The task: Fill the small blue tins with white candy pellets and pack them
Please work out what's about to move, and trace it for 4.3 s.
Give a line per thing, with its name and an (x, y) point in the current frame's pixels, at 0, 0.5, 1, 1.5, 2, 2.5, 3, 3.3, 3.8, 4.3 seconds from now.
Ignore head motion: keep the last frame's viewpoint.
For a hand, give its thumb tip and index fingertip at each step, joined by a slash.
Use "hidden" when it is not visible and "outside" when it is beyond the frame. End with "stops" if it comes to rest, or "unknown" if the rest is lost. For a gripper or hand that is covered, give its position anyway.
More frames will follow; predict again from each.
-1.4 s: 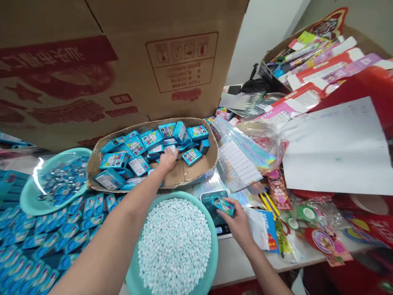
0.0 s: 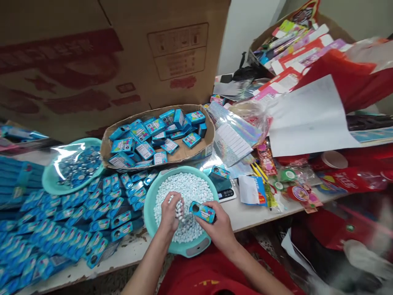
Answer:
small blue candy tin: (202, 212) (189, 213) (188, 211) (188, 208) (188, 207) (204, 208) (196, 208) (190, 210) (190, 207) (192, 204)
left hand: (181, 193)/(178, 198) (172, 190)/(172, 191) (175, 186)/(175, 189) (175, 187)/(175, 187) (175, 187)/(178, 188) (196, 191)/(194, 188) (178, 190)/(178, 193) (172, 188)/(173, 191) (173, 184)/(174, 188) (175, 184)/(174, 187)
right hand: (198, 216)/(202, 208) (185, 218)/(185, 209) (185, 214)/(186, 205) (185, 214)/(184, 203) (184, 212)/(185, 203) (201, 215)/(204, 204) (195, 211)/(195, 202) (188, 214)/(186, 204) (189, 214)/(186, 203) (189, 211)/(187, 201)

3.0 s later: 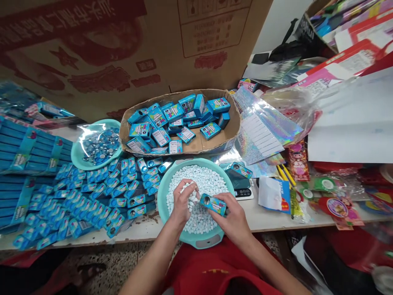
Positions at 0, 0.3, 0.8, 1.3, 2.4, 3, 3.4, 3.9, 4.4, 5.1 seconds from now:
small blue candy tin: (213, 205) (207, 205) (207, 202) (209, 201) (201, 202) (202, 203) (204, 204) (235, 223) (266, 219) (253, 216)
left hand: (196, 184)/(195, 186) (190, 181)/(191, 185) (192, 178)/(191, 182) (194, 178)/(192, 180) (185, 179)/(190, 186) (181, 178)/(184, 184) (187, 181)/(189, 187) (201, 187)/(199, 190) (212, 191)/(209, 188) (190, 179)/(193, 189)
right hand: (211, 207)/(212, 198) (204, 209)/(203, 199) (204, 209)/(203, 198) (205, 207)/(204, 196) (197, 207)/(198, 195) (197, 214)/(201, 200) (200, 214)/(200, 200) (242, 238)/(239, 218) (273, 224)/(271, 214) (242, 172)/(245, 164)

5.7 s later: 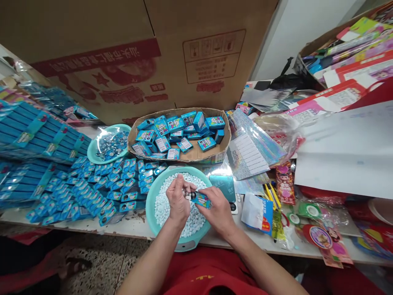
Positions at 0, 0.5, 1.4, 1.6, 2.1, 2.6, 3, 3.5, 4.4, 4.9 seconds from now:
small blue candy tin: (200, 199) (224, 191) (227, 185) (227, 185) (227, 185) (231, 184) (221, 200) (205, 201) (130, 223) (135, 215)
small blue candy tin: (231, 230) (231, 230) (231, 230) (231, 230) (231, 230) (231, 230) (231, 230) (231, 230) (230, 229) (229, 192)
left hand: (181, 174)/(187, 187) (188, 190)/(186, 189) (185, 201)/(184, 200) (185, 203)/(185, 201) (188, 201)/(188, 199) (229, 189)/(232, 180) (197, 185)/(209, 180) (183, 190)/(189, 189) (134, 223)/(128, 218) (177, 210)/(176, 201)
right hand: (199, 202)/(197, 193) (220, 193)/(222, 184) (258, 213)/(259, 207) (257, 216)/(258, 210) (261, 220)/(260, 215) (257, 220)/(260, 209) (220, 205)/(221, 194) (201, 208)/(204, 198) (225, 235)/(228, 217) (225, 194)/(227, 187)

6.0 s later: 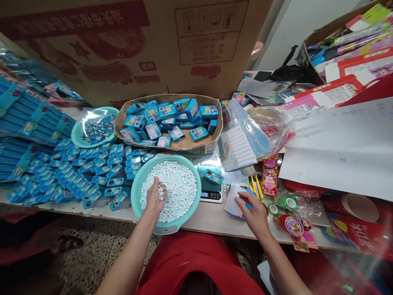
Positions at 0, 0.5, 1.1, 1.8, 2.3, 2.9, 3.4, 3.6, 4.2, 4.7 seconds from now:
small blue candy tin: (213, 177) (213, 177) (214, 177) (216, 178) (215, 177) (191, 184) (187, 183) (186, 185) stops
left hand: (160, 175)/(162, 184) (164, 176)/(163, 178) (167, 179)/(166, 182) (170, 186)/(172, 186) (173, 190)/(175, 186) (171, 168)/(180, 168) (173, 174)/(175, 171) (174, 176)/(176, 172) (174, 179)/(176, 175) (171, 181)/(175, 178)
right hand: (238, 198)/(237, 194) (234, 194)/(234, 190) (224, 186)/(226, 180) (220, 187)/(224, 180) (216, 185)/(224, 175) (192, 187)/(193, 179) (186, 187)/(187, 179) (186, 188)/(187, 180) (183, 189)/(185, 181) (182, 189)/(188, 180)

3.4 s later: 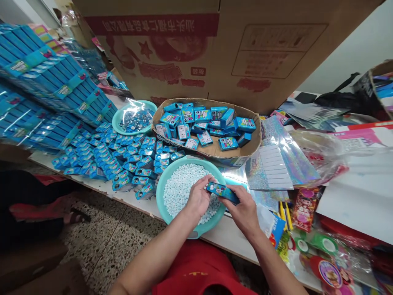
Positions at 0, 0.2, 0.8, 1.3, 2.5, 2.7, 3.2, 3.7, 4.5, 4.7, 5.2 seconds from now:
small blue candy tin: (222, 192) (222, 194) (219, 193) (219, 193) (147, 194) stops
small blue candy tin: (228, 143) (228, 143) (228, 143) (228, 143) (226, 144) (223, 145) (235, 152) (221, 201) (203, 196) stops
left hand: (210, 179)/(211, 177) (211, 181)/(212, 178) (211, 184)/(211, 181) (208, 186)/(211, 183) (146, 196)/(146, 185) (143, 197)/(145, 184) (185, 183)/(179, 176) (198, 179)/(196, 182) (195, 168)/(194, 172) (195, 167)/(195, 173) (195, 166)/(193, 166)
right hand: (221, 196)/(223, 188) (221, 197)/(223, 189) (217, 197)/(220, 189) (217, 197)/(221, 189) (223, 142)/(225, 138) (221, 147)/(221, 139) (231, 155)/(231, 145) (219, 200)/(223, 191) (199, 198)/(204, 187) stops

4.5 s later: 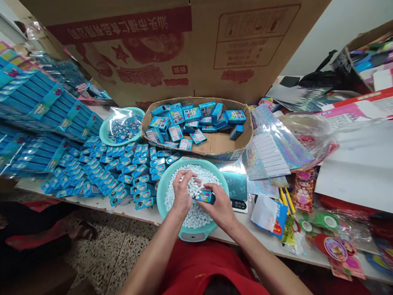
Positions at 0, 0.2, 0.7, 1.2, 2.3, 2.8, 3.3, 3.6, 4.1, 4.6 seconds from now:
small blue candy tin: (204, 196) (204, 196) (204, 193) (204, 194) (215, 192) (214, 194) (201, 198) (202, 195) (201, 193) (200, 191)
left hand: (191, 171)/(190, 175) (191, 170)/(191, 175) (191, 169)/(189, 168) (192, 171)/(192, 171) (203, 180)/(202, 175) (193, 176)/(193, 182) (185, 172)/(185, 176) (185, 168)/(186, 173) (188, 169)/(187, 173) (189, 170)/(186, 171)
right hand: (200, 200)/(203, 188) (199, 199)/(203, 187) (199, 197)/(203, 187) (199, 199)/(203, 188) (212, 200)/(217, 190) (212, 201)/(215, 192) (200, 199)/(199, 190) (201, 197)/(201, 189) (200, 196)/(201, 189) (197, 196)/(199, 189)

